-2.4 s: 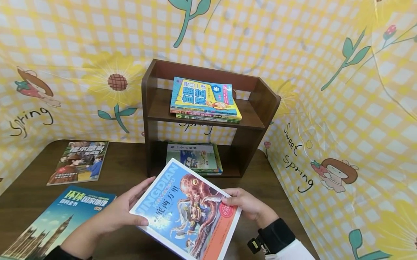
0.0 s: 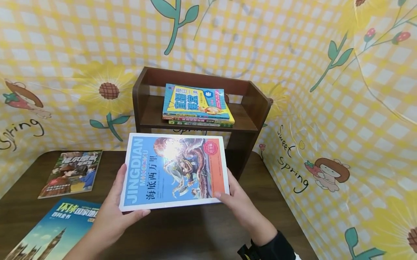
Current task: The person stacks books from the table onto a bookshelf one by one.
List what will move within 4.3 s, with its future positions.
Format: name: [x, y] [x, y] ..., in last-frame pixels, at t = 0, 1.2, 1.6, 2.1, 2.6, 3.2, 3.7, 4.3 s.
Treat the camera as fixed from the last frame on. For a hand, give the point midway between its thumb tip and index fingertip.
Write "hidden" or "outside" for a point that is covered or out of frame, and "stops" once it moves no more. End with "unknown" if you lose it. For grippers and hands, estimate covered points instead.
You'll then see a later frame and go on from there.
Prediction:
blue book with octopus cover: [175, 170] [161, 186] [160, 187] [179, 161] [191, 135] [189, 126] [191, 117] [193, 110]
left hand: [132, 185] [116, 201] [119, 203] [137, 176] [151, 147] [154, 134] [158, 123] [162, 115]
right hand: [209, 175] [193, 194] [194, 195] [213, 176] [220, 152] [215, 140] [217, 129] [219, 121]

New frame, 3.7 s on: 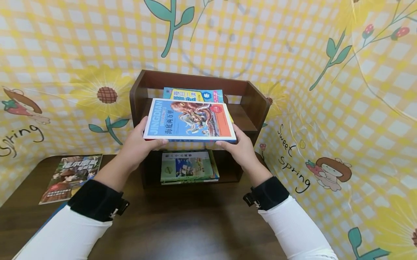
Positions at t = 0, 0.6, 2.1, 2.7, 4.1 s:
blue book with octopus cover: [190, 119] [191, 112] [193, 104] [195, 104] [198, 104]
left hand: [156, 126] [160, 118] [166, 108] [167, 108] [170, 107]
right hand: [216, 130] [218, 122] [218, 113] stops

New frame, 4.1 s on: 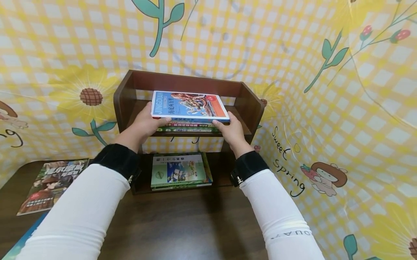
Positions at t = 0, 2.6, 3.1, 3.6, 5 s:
teal book with Big Ben cover: [21, 242] hidden hidden hidden [157, 220]
right hand: [212, 116] [187, 225] [161, 221] [156, 226] [173, 213]

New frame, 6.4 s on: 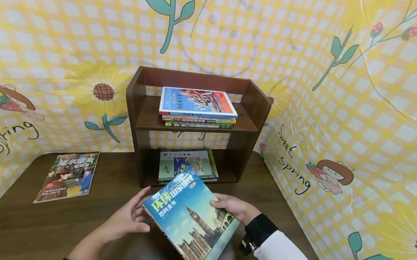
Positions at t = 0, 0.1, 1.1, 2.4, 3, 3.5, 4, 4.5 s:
teal book with Big Ben cover: [192, 218] [191, 218] [191, 224] [176, 190] [177, 185] [179, 182] stops
left hand: [146, 202] [149, 202] [156, 209] [144, 194] [145, 191] [148, 190] [150, 190] [153, 190]
right hand: [200, 198] [199, 199] [197, 202] [206, 181] [200, 190] [201, 191] [199, 187] [199, 187]

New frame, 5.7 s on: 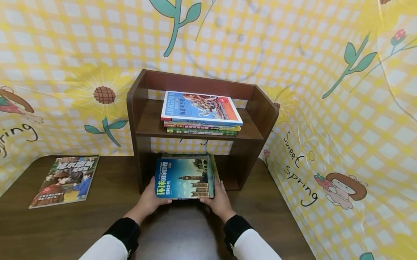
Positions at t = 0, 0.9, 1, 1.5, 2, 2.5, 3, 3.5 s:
teal book with Big Ben cover: [184, 178] [186, 171] [186, 171] [187, 168] stops
left hand: [159, 185] [163, 178] [163, 177] [164, 175] [163, 174] [164, 172] [147, 187] [65, 197]
right hand: [201, 186] [202, 179] [202, 178] [203, 175] [202, 175] [202, 174] [209, 185] [205, 209]

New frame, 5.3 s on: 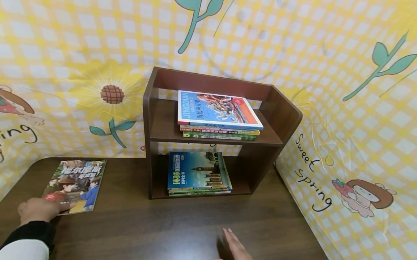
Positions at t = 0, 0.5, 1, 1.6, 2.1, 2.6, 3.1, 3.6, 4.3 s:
Sherlock Holmes cartoon book: [75, 186] [77, 190] [79, 195] [92, 220] [142, 222] [174, 223] [190, 216] [205, 230] [211, 236]
right hand: [213, 241] [214, 241] [212, 240] [202, 236] [190, 220] [193, 219] [208, 217] [223, 220] [229, 215]

